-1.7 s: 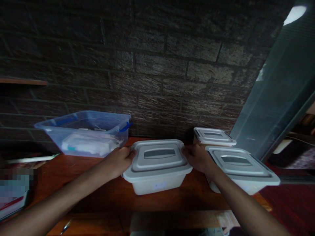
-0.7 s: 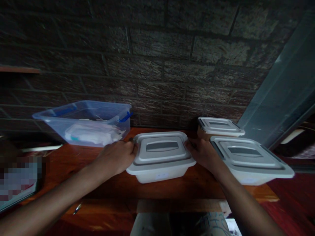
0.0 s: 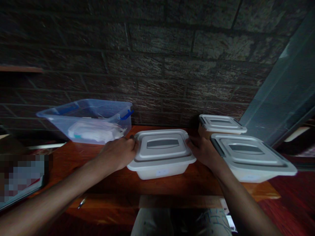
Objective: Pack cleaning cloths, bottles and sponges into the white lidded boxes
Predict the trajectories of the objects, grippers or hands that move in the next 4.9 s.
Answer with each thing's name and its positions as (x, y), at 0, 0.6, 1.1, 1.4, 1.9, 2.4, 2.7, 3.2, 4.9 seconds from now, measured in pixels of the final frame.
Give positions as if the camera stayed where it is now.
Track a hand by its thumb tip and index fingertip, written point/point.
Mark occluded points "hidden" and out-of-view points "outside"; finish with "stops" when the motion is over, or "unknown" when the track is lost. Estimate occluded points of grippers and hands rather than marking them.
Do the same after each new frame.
left hand: (138, 142)/(132, 149) (140, 138)/(133, 145) (134, 143)/(131, 148) (135, 145)/(134, 154) (137, 145)/(136, 153) (140, 146)/(139, 149) (140, 146)/(139, 146) (138, 145)/(139, 146) (138, 145)/(141, 146)
right hand: (188, 142)/(186, 144) (189, 141)/(186, 142) (191, 143)/(191, 138) (191, 144)/(191, 152) (190, 145)/(192, 152) (188, 144)/(186, 144) (188, 144)/(185, 143) (189, 145)/(186, 142) (193, 156)/(187, 152)

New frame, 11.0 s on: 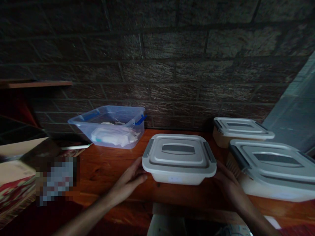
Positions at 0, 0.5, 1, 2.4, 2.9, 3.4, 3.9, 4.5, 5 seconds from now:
white box with grey lid: (179, 159) (176, 156) (214, 119) (301, 147) (301, 150) stops
small white box with grey lid: (240, 131) (240, 131) (240, 131) (240, 131) (240, 131) (240, 131) (240, 131) (240, 131) (222, 131)
left hand: (147, 170)/(151, 158) (159, 173)/(159, 165) (211, 140)/(199, 123) (287, 169)/(269, 145) (265, 177)/(245, 143) (260, 180)/(241, 144) (225, 178)/(215, 155) (214, 142)/(209, 144) (225, 127)/(222, 129)
right hand: (215, 169)/(210, 163) (199, 181)/(197, 163) (279, 155)/(266, 131) outside outside outside outside (208, 192)/(204, 167) (202, 181)/(200, 164)

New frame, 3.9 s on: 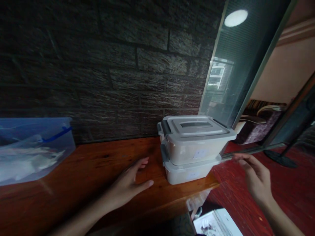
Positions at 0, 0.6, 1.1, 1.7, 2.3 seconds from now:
small white box with grey lid: (160, 131) (160, 131) (166, 134) (136, 144) (90, 163)
left hand: (151, 179)/(148, 160) (148, 147)/(147, 150) (164, 131)/(164, 133) (120, 139)/(121, 142) (74, 151)/(74, 157)
right hand: (238, 162)/(234, 157) (134, 201)/(137, 175) (136, 191)/(140, 172) (122, 201)/(128, 184) (132, 138)/(138, 133)

